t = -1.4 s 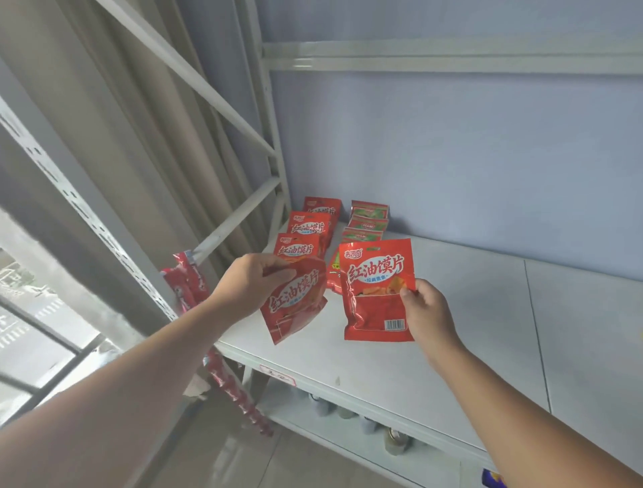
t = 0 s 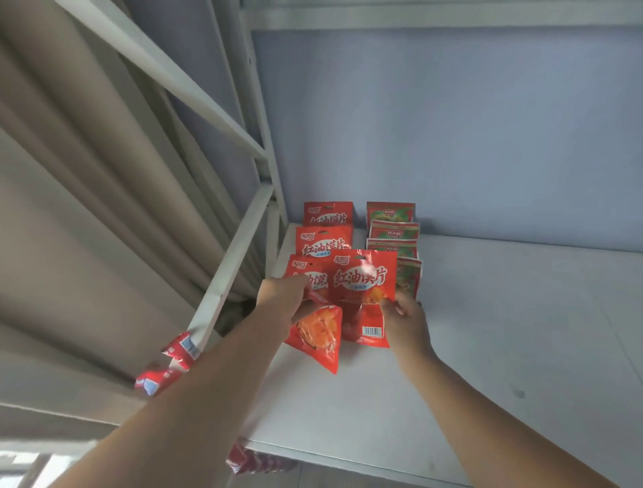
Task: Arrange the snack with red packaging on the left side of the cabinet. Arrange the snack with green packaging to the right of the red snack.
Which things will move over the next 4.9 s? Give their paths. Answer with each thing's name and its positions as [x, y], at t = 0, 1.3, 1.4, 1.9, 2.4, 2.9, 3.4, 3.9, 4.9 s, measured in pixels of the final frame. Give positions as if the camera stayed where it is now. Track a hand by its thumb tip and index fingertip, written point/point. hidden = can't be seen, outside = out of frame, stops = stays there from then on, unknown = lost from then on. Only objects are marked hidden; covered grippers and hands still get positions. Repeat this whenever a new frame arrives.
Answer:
red snack packet: [318, 334] [299, 371] [305, 367] [313, 357] [309, 344] stops
red snack packet with barcode: [363, 297] [318, 291] stops
left hand: [313, 284]/[308, 284] [301, 320]/[282, 303] [305, 319]/[288, 303] [304, 312]/[280, 296] [338, 312]/[334, 291] [502, 364]/[496, 346] outside outside outside
right hand: [381, 297]/[375, 302] [330, 336]/[327, 351] [334, 332]/[331, 342] [345, 321]/[349, 326] [389, 331]/[392, 322] [566, 396]/[563, 381] outside outside outside

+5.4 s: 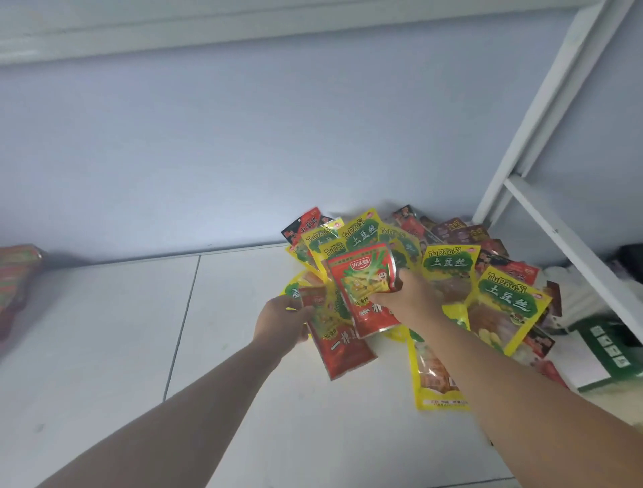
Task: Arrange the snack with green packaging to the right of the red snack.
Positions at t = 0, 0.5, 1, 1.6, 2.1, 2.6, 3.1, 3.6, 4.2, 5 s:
green and red snack packet: [336, 332] [228, 307] [4, 386] outside outside outside outside outside stops
green and red snack packet: [366, 289] [281, 278] [48, 369] outside outside outside outside outside outside outside
left hand: [312, 310]/[305, 317] [202, 291]/[204, 292] outside outside outside outside outside outside outside outside
right hand: [367, 295]/[391, 295] [287, 285]/[293, 283] [66, 371]/[78, 362] outside outside outside outside outside outside outside

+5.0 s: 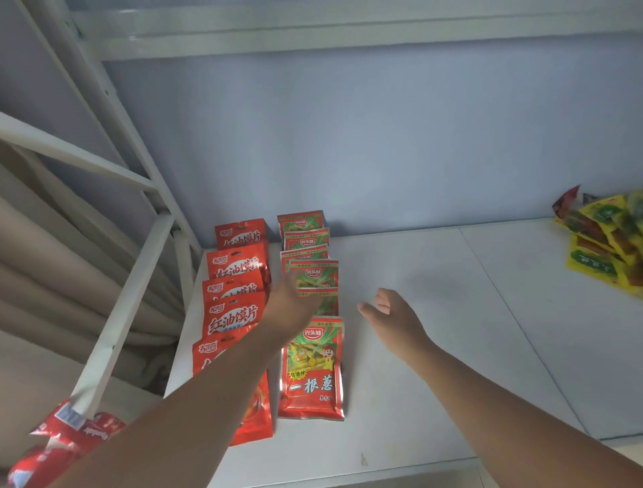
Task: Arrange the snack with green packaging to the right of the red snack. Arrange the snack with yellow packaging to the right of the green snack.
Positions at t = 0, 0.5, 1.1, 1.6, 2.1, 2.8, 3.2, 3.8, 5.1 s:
yellow snack packet with barcode: hidden outside outside outside outside outside outside [618, 284] [379, 239]
yellow snack packet: hidden outside outside outside outside outside outside outside [432, 258]
left hand: [318, 296]/[325, 279] [495, 305]/[485, 287] outside outside outside outside outside [620, 282]/[611, 286] [361, 234]/[373, 235]
right hand: [361, 302]/[377, 288] [533, 312]/[533, 303] outside outside outside outside outside outside [445, 252]/[442, 255]

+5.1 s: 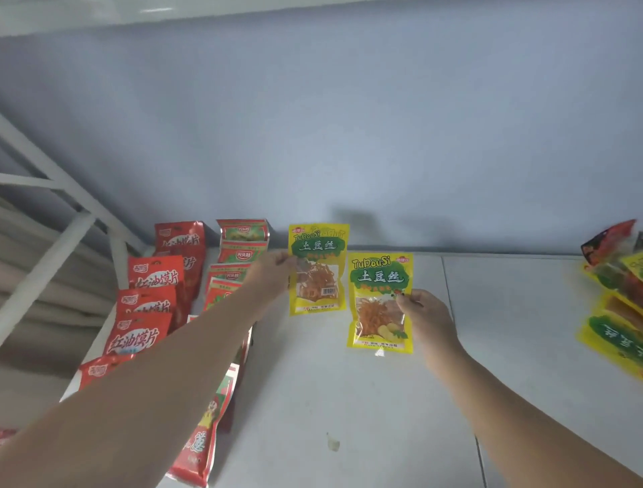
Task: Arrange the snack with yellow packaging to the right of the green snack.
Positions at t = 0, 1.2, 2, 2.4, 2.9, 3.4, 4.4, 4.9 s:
yellow snack packet with barcode: [318, 269] [318, 232] stops
yellow snack packet: [381, 302] [318, 271] stops
yellow snack packet: outside outside outside outside outside outside outside [611, 380]
left hand: [293, 261]/[305, 264] [295, 233]/[296, 240] [582, 363]/[583, 358] outside outside outside outside [636, 370]/outside
right hand: [398, 297]/[393, 300] [350, 278]/[357, 277] outside outside outside outside outside outside

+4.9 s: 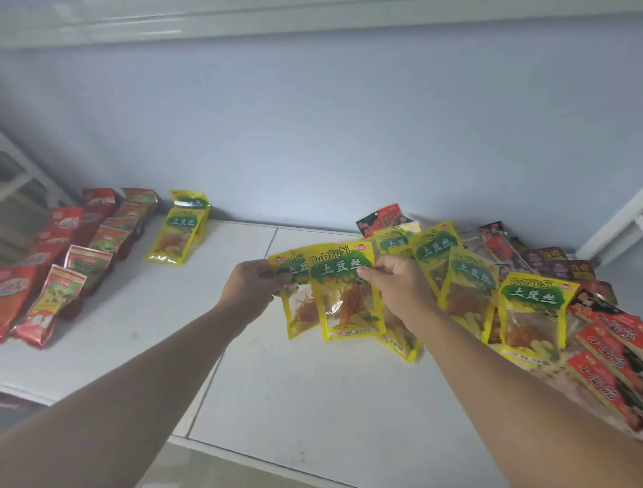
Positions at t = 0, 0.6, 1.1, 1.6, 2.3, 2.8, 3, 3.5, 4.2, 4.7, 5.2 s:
yellow snack packet: [297, 295] [156, 282] [138, 261] [178, 240] [167, 235] stops
yellow snack packet: [346, 291] [172, 315] [151, 290] [133, 279] [133, 277] [138, 269] stops
yellow snack packet: [533, 317] [533, 317] [533, 317] [533, 317] [533, 317] [533, 317] [533, 317] [533, 317] [533, 317] [532, 317] [506, 323]
left hand: [286, 277]/[291, 276] [131, 277]/[135, 279] [114, 250]/[117, 253] [145, 232]/[146, 243] [130, 226]/[128, 225] [150, 238]/[162, 237] [173, 254]/[182, 254] [272, 350]/[280, 351] [411, 314]/[408, 318] [449, 286]/[439, 285] [463, 288]/[446, 294]
right hand: [359, 266]/[365, 268] [189, 293]/[187, 299] [162, 272]/[164, 277] [153, 266]/[153, 273] [161, 260]/[180, 259] [172, 265]/[189, 266] [195, 282]/[211, 282] [299, 396]/[308, 393] [456, 376]/[462, 380] [542, 336]/[556, 351] [505, 322]/[552, 324]

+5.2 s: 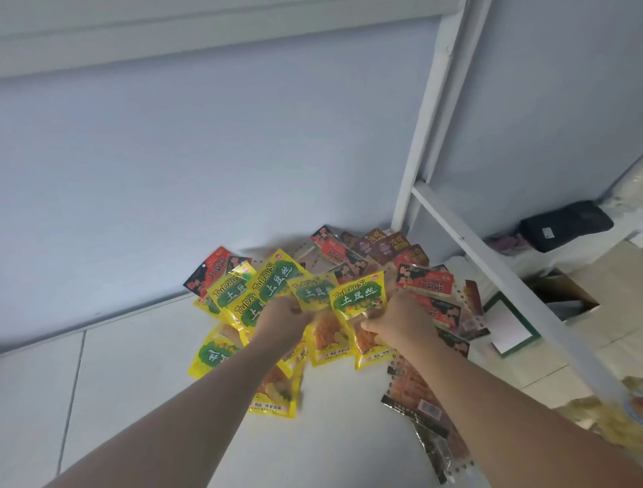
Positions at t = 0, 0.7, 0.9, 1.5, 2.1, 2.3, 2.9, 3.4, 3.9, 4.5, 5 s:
yellow snack packet: [323, 317] [221, 322] [148, 360] outside outside outside outside outside stops
yellow snack packet: [364, 318] [285, 314] [227, 337] outside outside outside outside outside outside stops
left hand: [313, 311]/[300, 325] [200, 330]/[206, 324] [118, 376]/[129, 364] outside outside outside outside outside outside outside outside
right hand: [359, 324]/[393, 305] [280, 307]/[302, 312] [217, 333]/[242, 305] outside outside outside outside outside outside outside outside

